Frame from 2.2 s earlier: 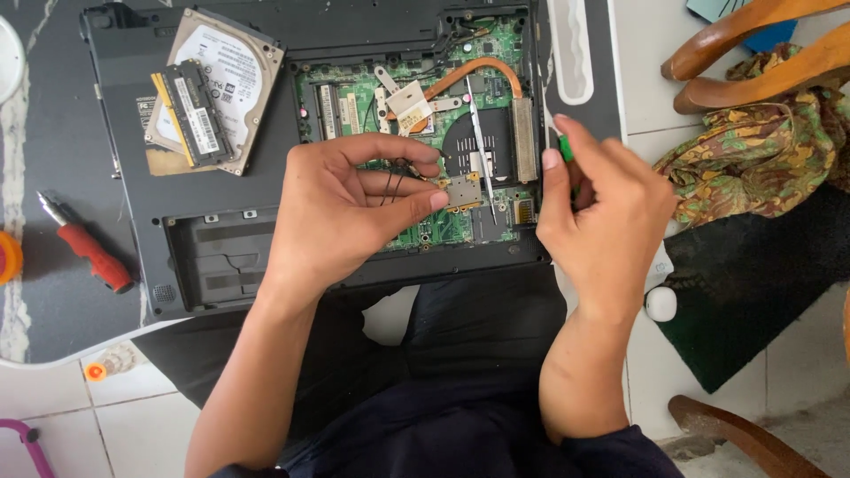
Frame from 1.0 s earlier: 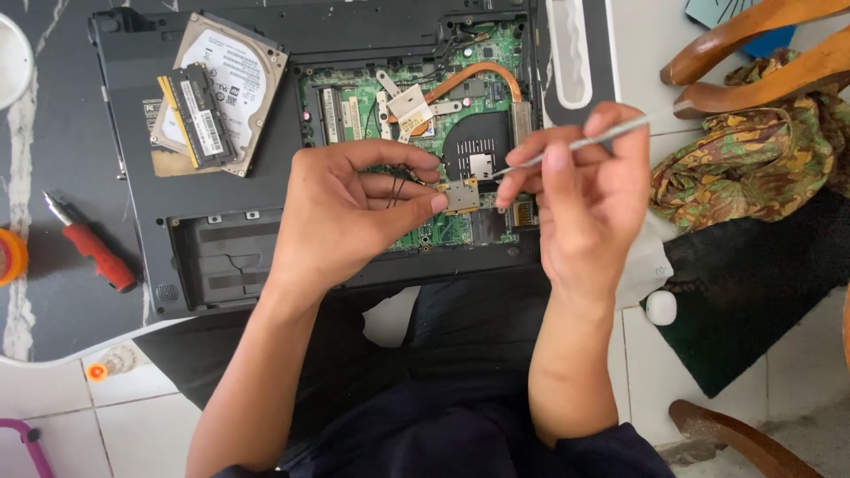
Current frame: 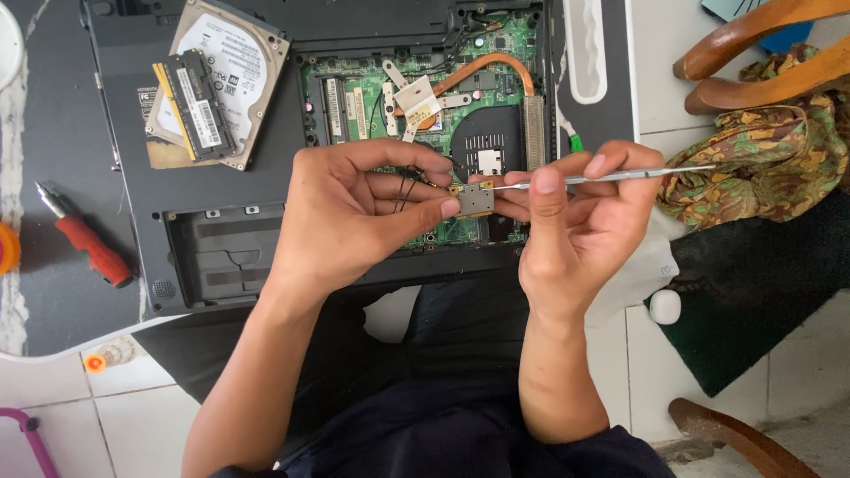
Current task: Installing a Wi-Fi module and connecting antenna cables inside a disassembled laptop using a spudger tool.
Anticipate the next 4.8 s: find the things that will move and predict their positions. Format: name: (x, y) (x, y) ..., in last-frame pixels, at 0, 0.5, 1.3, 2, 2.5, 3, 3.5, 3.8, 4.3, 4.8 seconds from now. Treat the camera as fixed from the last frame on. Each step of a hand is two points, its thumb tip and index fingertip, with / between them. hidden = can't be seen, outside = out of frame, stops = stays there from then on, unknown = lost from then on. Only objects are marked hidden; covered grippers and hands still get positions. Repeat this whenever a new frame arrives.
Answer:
right hand: (541, 170)/(596, 163) (544, 175)/(595, 169) (546, 174)/(596, 168) (541, 174)/(597, 168) (543, 176)/(596, 170) (541, 178)/(596, 173) (543, 187)/(596, 179) stops

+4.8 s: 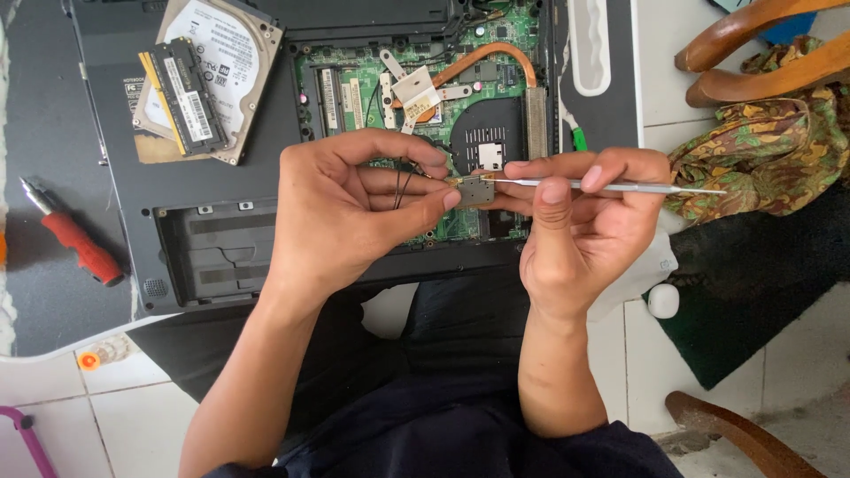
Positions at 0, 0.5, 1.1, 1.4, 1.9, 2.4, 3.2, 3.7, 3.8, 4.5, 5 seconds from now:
small grey Wi-Fi card: (475, 190) (474, 188) (474, 187) (475, 188) (474, 187) (474, 186) (472, 186) (472, 185) (472, 185) (472, 188) (463, 175)
thin black antenna cables: (401, 182) (401, 180) (399, 179) (397, 179) (396, 178) (395, 177) (393, 175) (392, 176) (392, 176) (391, 177) (383, 166)
left hand: (445, 208)/(435, 164) (445, 205)/(435, 164) (443, 204)/(432, 160) (440, 201)/(433, 160) (442, 201)/(431, 157) (441, 200)/(430, 155) (440, 197)/(427, 151) (440, 197)/(427, 151) (440, 197)/(427, 151) (438, 196)/(427, 152) (431, 183)/(416, 141)

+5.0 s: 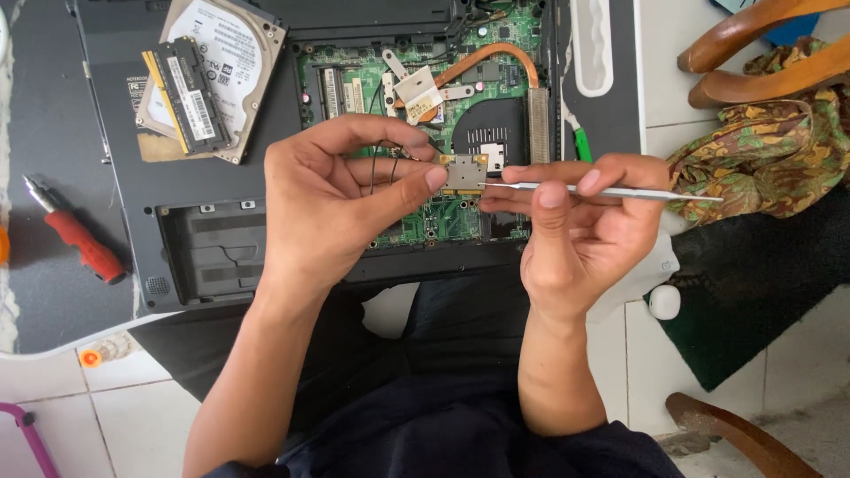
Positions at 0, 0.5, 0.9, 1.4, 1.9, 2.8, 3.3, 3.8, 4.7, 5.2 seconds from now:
small grey Wi-Fi card: (464, 174) (459, 161) (461, 163) (458, 159) (459, 156) (457, 162) (462, 166) (476, 180) stops
thin metal spudger: (600, 191) (570, 210) (571, 209) (561, 222) (548, 232) (589, 220) (607, 213) (544, 183) stops
thin black antenna cables: (384, 165) (378, 157) (380, 160) (378, 159) (380, 157) (375, 158) (379, 160) (387, 176) (391, 180) (394, 181)
left hand: (432, 183)/(417, 140) (431, 172)/(409, 131) (430, 177)/(411, 137) (430, 173)/(408, 135) (431, 171)/(408, 136) (425, 170)/(405, 135) (430, 176)/(412, 137) (438, 194)/(421, 149) (443, 201)/(426, 155) (442, 204)/(430, 159)
right hand: (546, 185)/(596, 180) (500, 206)/(554, 194) (504, 200)/(552, 194) (491, 199)/(528, 205) (480, 199)/(513, 206) (540, 200)/(576, 204) (561, 197)/(592, 193) (492, 195)/(500, 166) (495, 194)/(506, 189) (489, 195)/(500, 193)

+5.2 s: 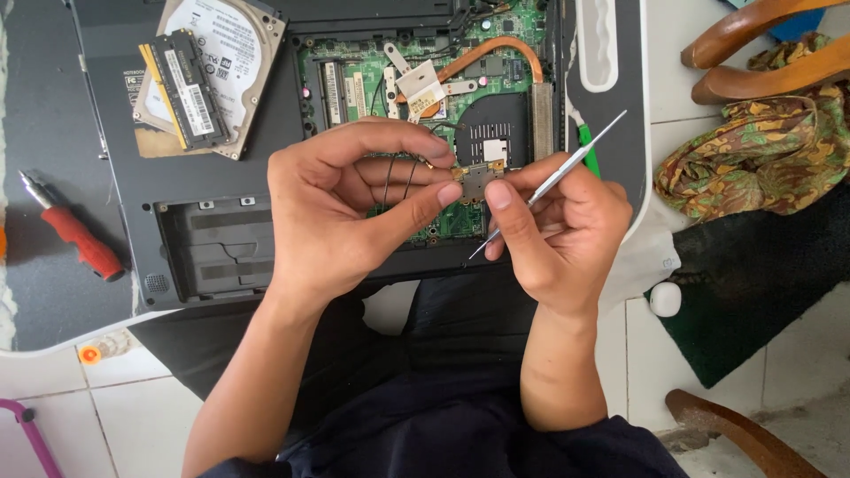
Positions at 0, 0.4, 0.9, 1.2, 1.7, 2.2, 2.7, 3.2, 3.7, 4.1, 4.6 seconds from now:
small grey Wi-Fi card: (479, 181) (474, 176) (474, 173) (478, 188) (477, 191) (467, 160) (459, 154) (457, 154) (455, 154) (452, 150) (451, 178)
thin metal spudger: (549, 183) (543, 181) (560, 152) (539, 110) (525, 104) (550, 99) (531, 135) (530, 104) (556, 98) (518, 109) (500, 121)
thin black antenna cables: (397, 177) (398, 169) (403, 161) (412, 177) (419, 184) (401, 156) (395, 153) (392, 155) (385, 156) (381, 147) (380, 180)
left hand: (446, 200)/(433, 154) (447, 189)/(431, 142) (443, 182)/(440, 145) (451, 197)/(451, 167) (453, 201)/(460, 174) (442, 170)/(441, 128) (437, 166)/(433, 124) (435, 169)/(431, 128) (433, 171)/(422, 126) (429, 167)/(417, 122) (442, 157)/(449, 139)
right hand: (493, 191)/(504, 189) (487, 187)/(498, 185) (537, 144)/(504, 123) (494, 142)/(479, 120) (473, 162)/(477, 148) (487, 145)/(493, 136) (475, 144)/(485, 122) (479, 142)/(481, 128) (479, 146)/(482, 125) (472, 137)/(464, 142) (460, 156)/(464, 170)

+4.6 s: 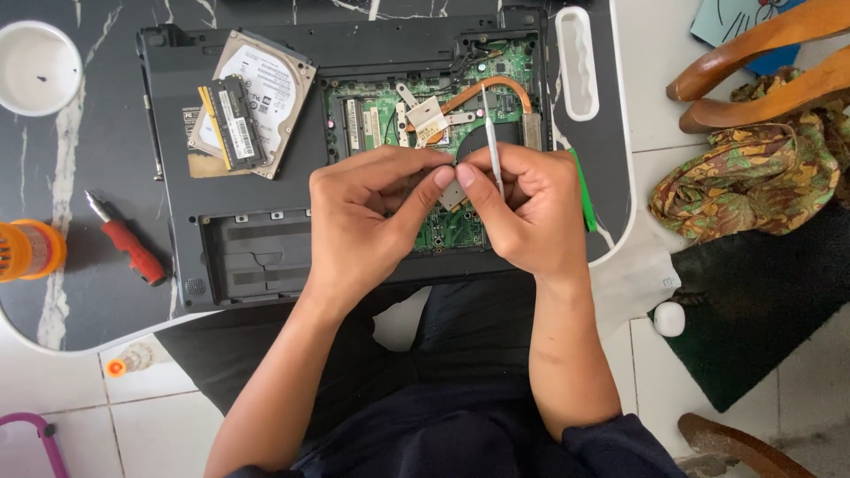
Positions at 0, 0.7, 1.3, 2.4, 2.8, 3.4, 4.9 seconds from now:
small grey Wi-Fi card: (453, 194) (463, 168) (461, 173) (465, 175) (466, 180) stops
thin metal spudger: (493, 146) (511, 137) (512, 142) (517, 145) (515, 147) (520, 146) (509, 156)
thin black antenna cables: (393, 197) (398, 176) (400, 181) (403, 174) (400, 183) (406, 194) (414, 191)
left hand: (445, 176)/(449, 161) (435, 170)/(437, 160) (440, 172)/(441, 165) (439, 175)/(440, 169) (443, 178)/(441, 171) (448, 184)/(450, 171) (446, 183)/(451, 184)
right hand: (460, 176)/(464, 188) (476, 165)/(476, 168) (474, 173)/(484, 177) (478, 175)/(486, 178) (478, 178)/(481, 176) (479, 179)/(484, 180) (465, 192)/(469, 171)

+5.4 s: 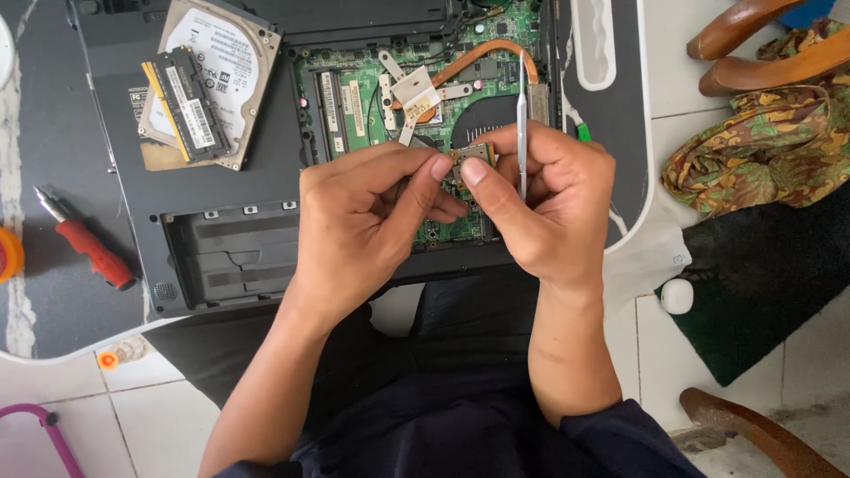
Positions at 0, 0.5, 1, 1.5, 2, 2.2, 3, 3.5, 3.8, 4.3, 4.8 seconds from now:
small grey Wi-Fi card: (473, 159) (484, 175) (487, 184) (480, 199) (471, 197) (469, 199) (471, 168) (477, 162) (478, 156) (488, 144) (489, 143)
thin metal spudger: (522, 130) (528, 136) (537, 140) (550, 170) (544, 183) (542, 187) (536, 129) (536, 123) (536, 120) (555, 114) (558, 115)
thin black antenna cables: (402, 185) (412, 198) (421, 211) (417, 214) (410, 209) (406, 209) (382, 185) (401, 180) (406, 172) (340, 159) hidden
left hand: (445, 170)/(453, 171) (454, 181)/(459, 178) (453, 204)/(460, 198) (450, 212)/(451, 203) (446, 212)/(444, 202) (443, 211)/(442, 205) (436, 176)/(435, 167) (447, 188)/(449, 182) (449, 186)/(444, 170) (400, 181)/(381, 104) (505, 229)/(468, 172)
right hand: (474, 172)/(476, 157) (472, 192)/(478, 165) (475, 196)/(482, 173) (464, 207)/(477, 184) (462, 214)/(472, 193) (462, 215)/(470, 192) (495, 163)/(489, 173) (497, 156)/(491, 162) (499, 149)/(489, 159) (506, 140)/(505, 152) (510, 138)/(507, 154)

